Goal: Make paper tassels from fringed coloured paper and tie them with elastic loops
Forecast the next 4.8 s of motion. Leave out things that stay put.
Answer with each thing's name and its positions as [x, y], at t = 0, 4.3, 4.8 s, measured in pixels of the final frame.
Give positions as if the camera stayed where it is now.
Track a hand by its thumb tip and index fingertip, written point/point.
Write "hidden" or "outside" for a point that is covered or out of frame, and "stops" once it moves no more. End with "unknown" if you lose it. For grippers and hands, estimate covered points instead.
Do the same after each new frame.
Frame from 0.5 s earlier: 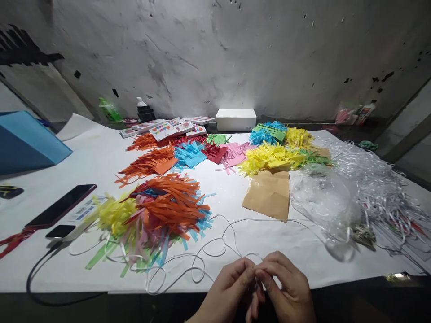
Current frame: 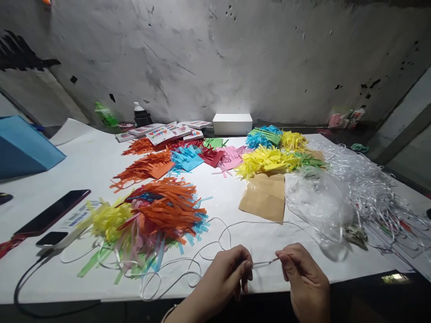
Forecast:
white elastic cord with needle: [219, 247] [249, 271] [219, 278]
yellow paper tassel: [110, 220] [206, 240] [200, 247]
left hand: [255, 261]/[250, 273] [204, 229]/[215, 216] [196, 237]/[211, 209]

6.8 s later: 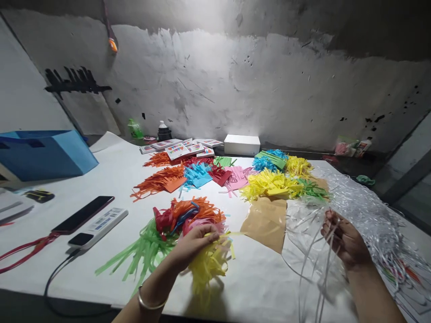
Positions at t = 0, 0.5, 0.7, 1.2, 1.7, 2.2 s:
white elastic cord with needle: [317, 256] [317, 271] [324, 263] [272, 297] stops
yellow paper tassel: [209, 260] [189, 259] [190, 260] [248, 232] [250, 250] [250, 250]
green paper tassel: [140, 251] [140, 251] [140, 251] [140, 251] [149, 261] [124, 286]
left hand: [222, 235]/[216, 243] [185, 218]/[184, 222] [191, 216]/[190, 220] [251, 213]/[250, 211] [147, 223]/[143, 218] [114, 265]/[120, 259]
right hand: [330, 214]/[327, 218] [315, 212]/[326, 220] [327, 212]/[327, 216] [266, 263]/[261, 262] [265, 273]/[260, 265] [266, 273]/[264, 263]

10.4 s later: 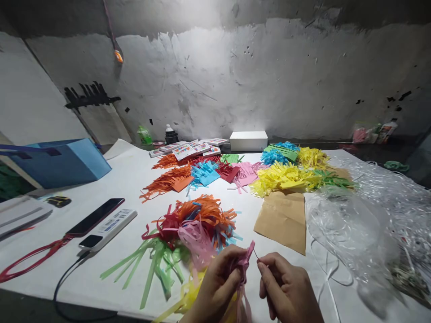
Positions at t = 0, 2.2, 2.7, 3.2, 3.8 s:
pink paper tassel: [241, 274] hidden [291, 281] stops
red paper tassel: [170, 227] [142, 220] [232, 292] [242, 300] [244, 301]
left hand: [241, 267]/[247, 257] [125, 216]/[133, 206] [243, 267]/[241, 269] [249, 267]/[246, 271] [249, 269]/[248, 268]

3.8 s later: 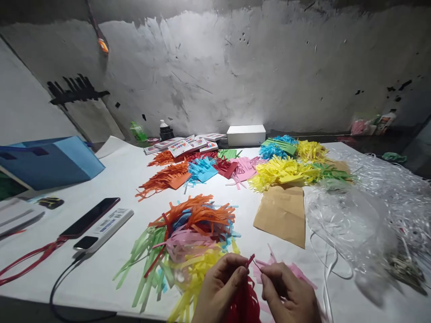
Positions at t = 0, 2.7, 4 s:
red paper tassel: [244, 301] [225, 301] [225, 301]
blue paper tassel: [226, 233] [215, 222] [245, 257]
left hand: [249, 268]/[247, 266] [209, 212]/[213, 217] [247, 240]/[246, 243]

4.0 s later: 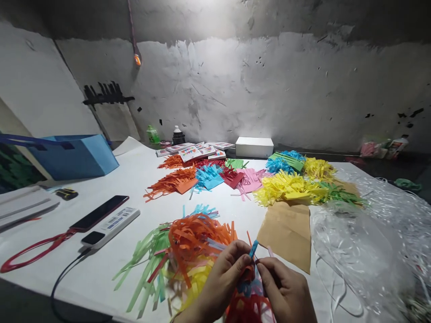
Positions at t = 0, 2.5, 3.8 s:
blue paper tassel: [248, 274] [277, 266] [277, 266]
orange paper tassel: [201, 238] [215, 249] [250, 307]
left hand: [254, 255]/[251, 258] [249, 288]/[249, 289] [250, 268]/[249, 284]

